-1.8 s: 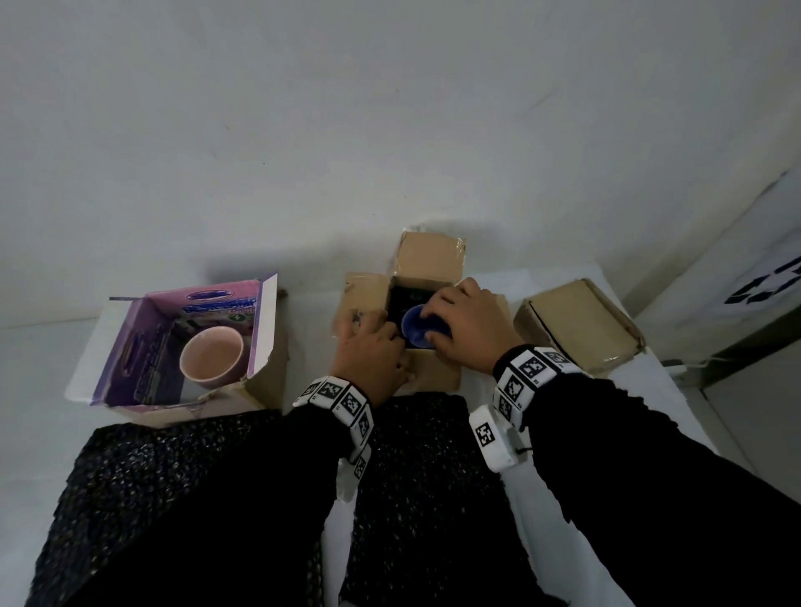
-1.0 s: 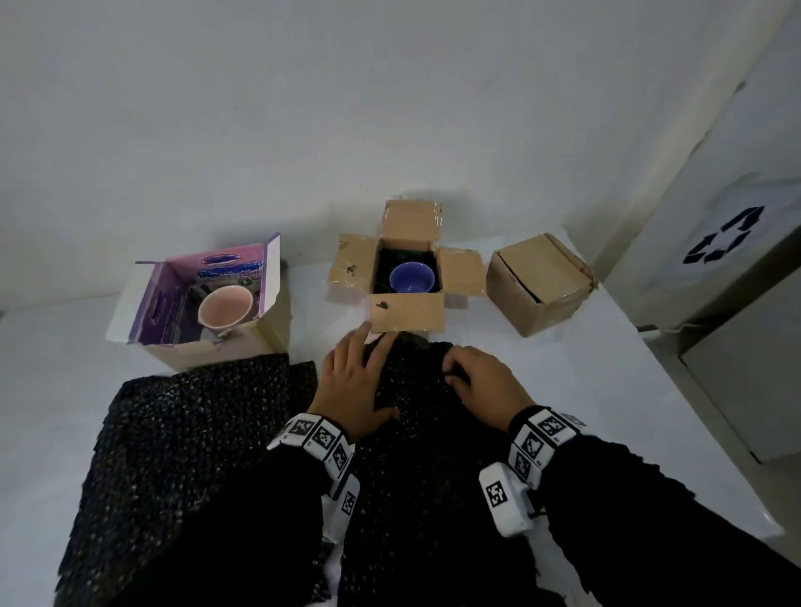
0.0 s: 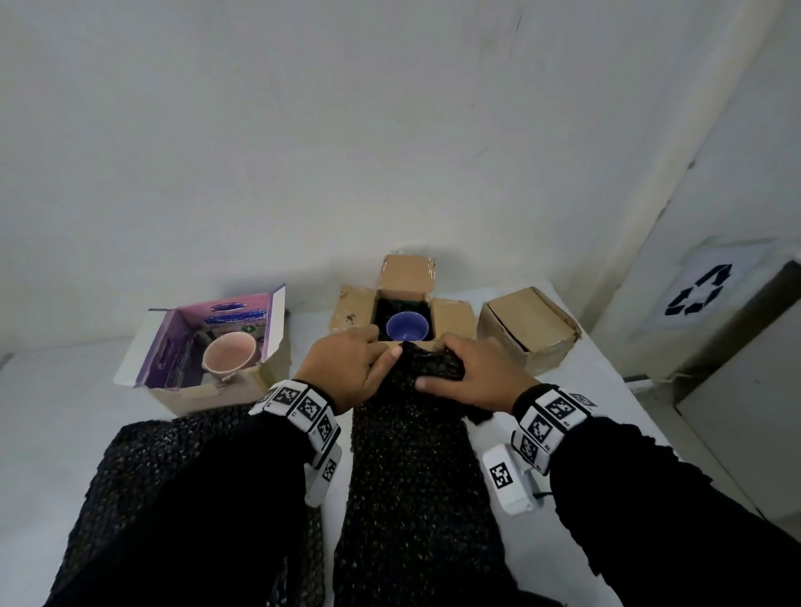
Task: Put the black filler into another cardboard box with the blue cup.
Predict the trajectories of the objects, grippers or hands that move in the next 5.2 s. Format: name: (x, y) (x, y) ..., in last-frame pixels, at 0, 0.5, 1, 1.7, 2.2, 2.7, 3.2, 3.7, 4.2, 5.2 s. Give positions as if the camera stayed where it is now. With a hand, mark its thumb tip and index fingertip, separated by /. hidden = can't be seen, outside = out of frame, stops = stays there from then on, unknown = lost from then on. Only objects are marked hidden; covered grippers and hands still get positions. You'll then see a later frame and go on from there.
black bubble wrap sheet: (423, 382) (430, 321) (406, 320) (401, 317) (408, 338) (412, 337) (415, 338) (415, 336) (412, 338) (392, 337)
left hand: (399, 350)/(382, 365) (394, 323)/(383, 314) (375, 342)/(388, 337) (402, 347)/(390, 350) (404, 349)/(391, 345) (397, 356)/(395, 344) (409, 352)/(387, 360) (411, 355)/(400, 349) (383, 342)/(378, 334) (386, 332)/(382, 338)
right hand: (422, 382)/(435, 362) (422, 319)/(437, 317) (433, 322)/(424, 319) (407, 338)/(425, 344) (419, 331)/(436, 338) (423, 326)/(426, 328) (421, 335)/(426, 341) (424, 321)/(435, 326) (436, 324)/(426, 313) (398, 336)/(407, 343)

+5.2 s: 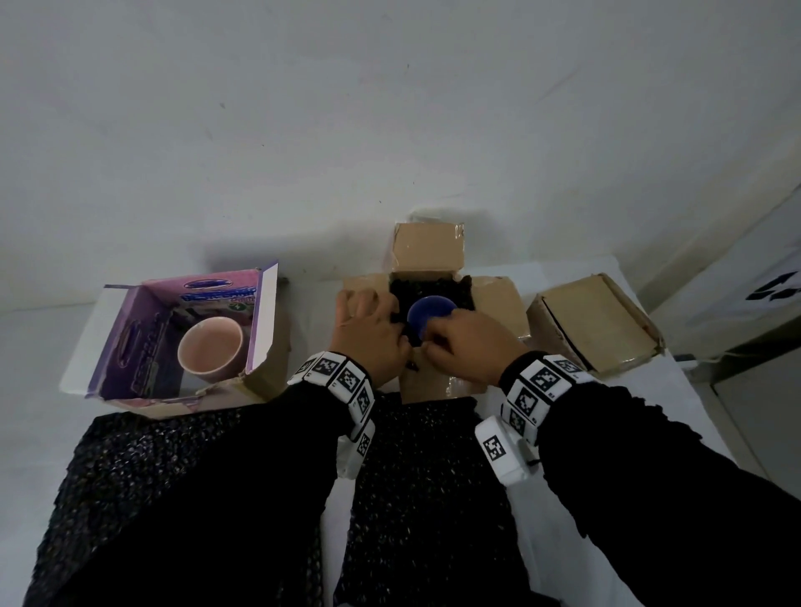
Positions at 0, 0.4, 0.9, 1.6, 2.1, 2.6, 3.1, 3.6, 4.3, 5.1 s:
black bubble wrap sheet: (416, 338) (460, 324) (459, 328) hidden hidden hidden hidden hidden hidden hidden
black bubble wrap sheet: (432, 501) (432, 501) (432, 501) (432, 501) (432, 501) (432, 501) (432, 501) (432, 501) (430, 530) (420, 365)
left hand: (408, 333)/(402, 332) (419, 331)/(409, 319) (417, 338)/(404, 308) (419, 335)/(410, 302) (416, 332)/(403, 294) (425, 357)/(399, 347) (395, 368)/(398, 359) (399, 380)/(412, 347) (396, 442)/(375, 381) (374, 265)/(350, 263)
right hand: (423, 340)/(434, 345) (476, 311)/(471, 305) (472, 310)/(465, 300) (465, 312)/(460, 296) (459, 309)/(454, 299) (431, 335)/(454, 331) (433, 353)/(454, 345) (449, 399)/(454, 385) (450, 472)/(463, 416) (478, 300)/(500, 277)

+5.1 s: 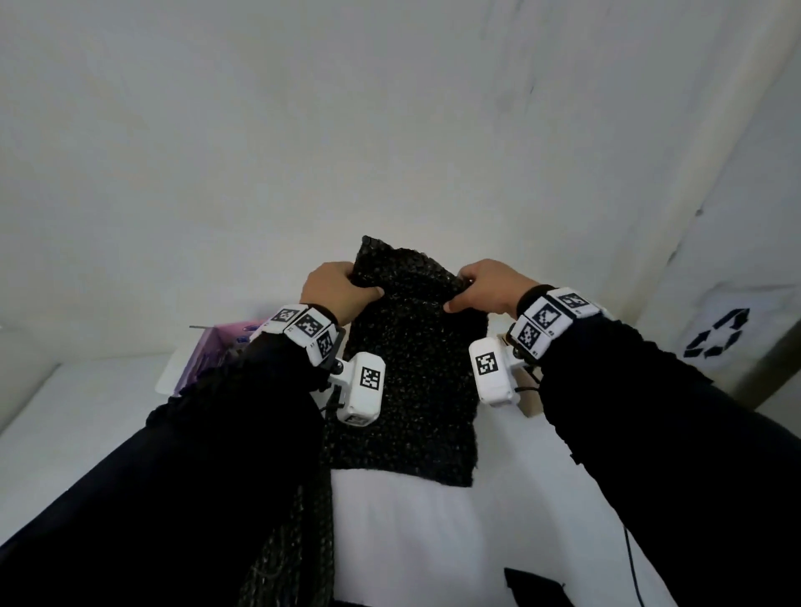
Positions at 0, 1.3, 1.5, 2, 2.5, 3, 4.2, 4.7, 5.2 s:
small brown cardboard box with taped flaps: (419, 355) (419, 355) (419, 355) (419, 355) (419, 355) (419, 355) (422, 407) stops
black bubble wrap sheet: (411, 363) (416, 329) (418, 334) (418, 372) (423, 372) (418, 374) (419, 398) (414, 403) (416, 405)
left hand: (381, 289)/(368, 289) (411, 374)/(402, 371) (400, 379)/(402, 375) (398, 434)/(396, 425) (397, 428)/(395, 431) (392, 440)/(404, 430) (400, 368)/(396, 363) (403, 390)/(404, 390) (398, 390)/(396, 386)
right hand: (442, 307)/(456, 298) (421, 375)/(436, 369) (434, 377)/(432, 365) (437, 420)/(433, 403) (451, 423)/(435, 414) (433, 403)/(441, 397) (450, 370)/(441, 362) (428, 379)/(427, 384) (428, 384)/(426, 385)

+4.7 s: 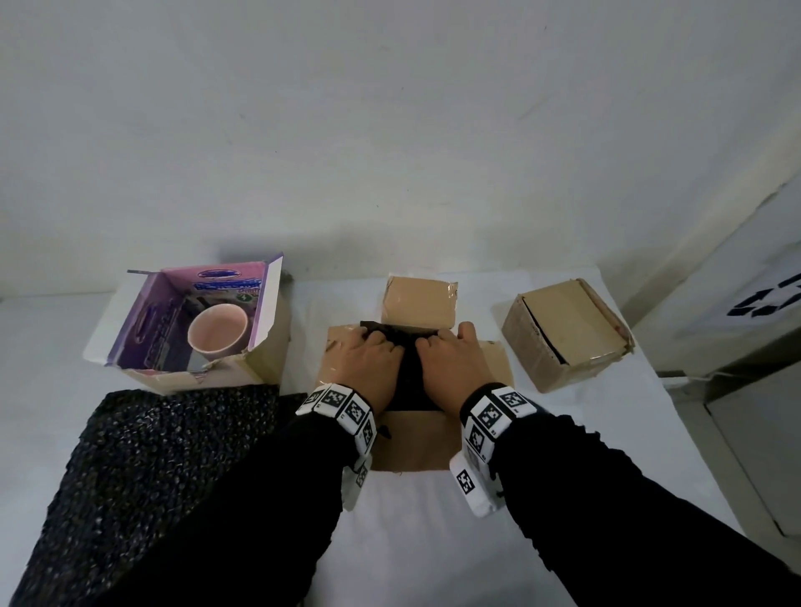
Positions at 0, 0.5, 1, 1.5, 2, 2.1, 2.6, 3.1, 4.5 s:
small brown cardboard box with taped flaps: (414, 386) (417, 386) (419, 384) (415, 380) (415, 368) (417, 366) (417, 368) (422, 368) (410, 371)
left hand: (395, 363)/(397, 359) (389, 364)/(386, 356) (394, 372)/(392, 372) (399, 366)/(396, 369) (399, 438)/(376, 413) (397, 430)/(378, 411) (403, 427)/(375, 394) (398, 425)/(385, 376) (425, 446)/(406, 438)
right hand: (427, 352)/(425, 356) (426, 359)/(424, 356) (448, 371)/(443, 360) (438, 387)/(448, 382) (433, 400)/(451, 406) (435, 401)/(448, 410) (406, 337)/(409, 319) (403, 331)/(400, 327) (443, 363)/(425, 340)

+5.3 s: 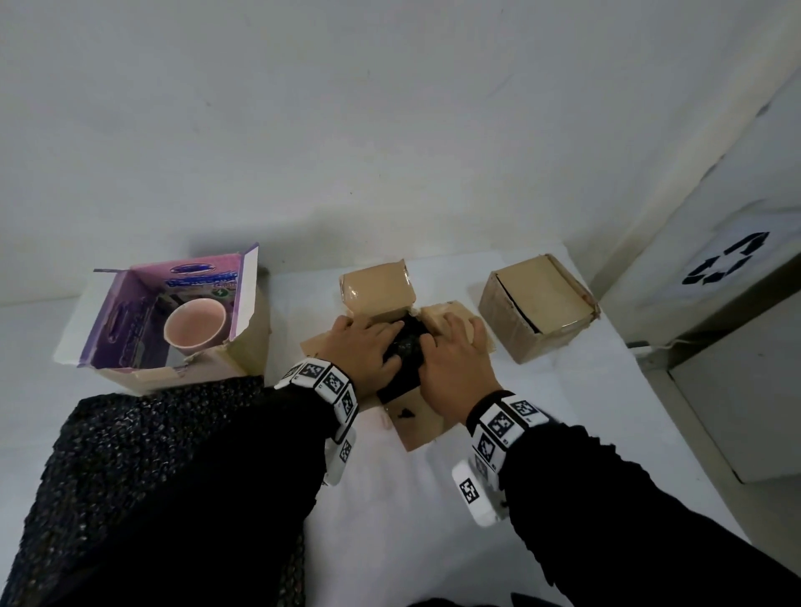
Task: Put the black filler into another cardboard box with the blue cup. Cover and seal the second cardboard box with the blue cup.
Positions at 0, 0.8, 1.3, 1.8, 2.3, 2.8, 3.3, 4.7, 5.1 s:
small brown cardboard box with taped flaps: (400, 360) (399, 358) (402, 350) (405, 356) (403, 359) (405, 350) (401, 345) (417, 363) (424, 345)
left hand: (400, 353)/(401, 320) (400, 412)/(384, 402) (372, 395)/(365, 398) (377, 378)/(300, 319) (351, 424)/(376, 373) (388, 371)/(370, 351) (384, 368)/(363, 348) (380, 387)/(384, 346) (390, 366)/(398, 344)
right hand: (428, 364)/(431, 360) (419, 404)/(432, 393) (412, 392)/(415, 391) (473, 348)/(489, 345) (431, 387)/(414, 365) (429, 354)/(443, 331) (398, 257)/(415, 252) (431, 409)/(403, 376) (438, 376)/(431, 372)

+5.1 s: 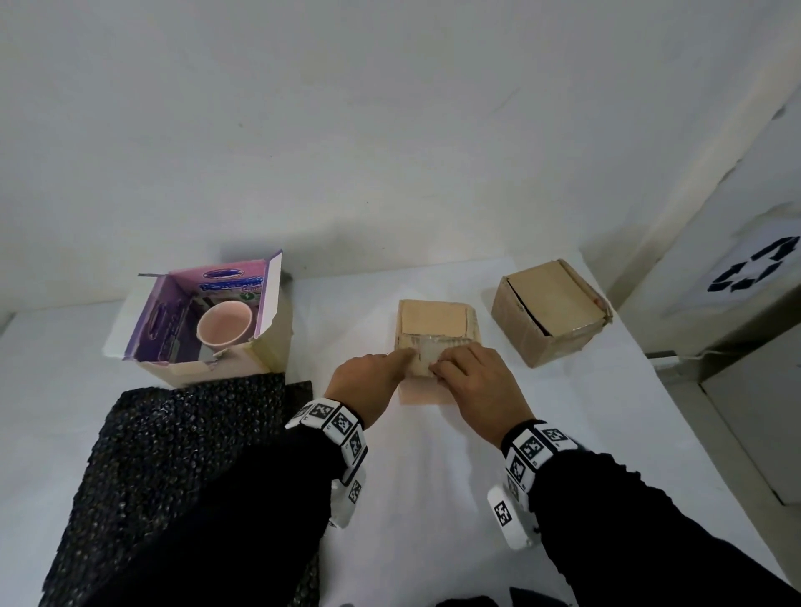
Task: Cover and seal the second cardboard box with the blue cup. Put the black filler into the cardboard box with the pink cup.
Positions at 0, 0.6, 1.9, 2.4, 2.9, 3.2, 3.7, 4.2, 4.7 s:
small brown cardboard box with taped flaps: (436, 347) (435, 315) (449, 312) stops
black bubble wrap sheet: (175, 469) (175, 469) (209, 497) (179, 454) (151, 448) (165, 389) (179, 350) (180, 263) (205, 298)
left hand: (401, 366)/(410, 345) (415, 330)/(412, 322) (172, 522)/(173, 449) (167, 436)/(168, 416) (131, 438)/(136, 401) (120, 369)/(129, 345) (117, 331)/(140, 335) (141, 273)/(161, 263) (184, 310)/(185, 304)
right hand: (448, 376)/(441, 372) (458, 332)/(455, 330) (266, 405)/(265, 395) (170, 469)/(194, 433) (127, 423)/(151, 390) (162, 374)/(143, 338) (195, 325)/(177, 308) (186, 253)/(168, 242) (223, 289)/(206, 279)

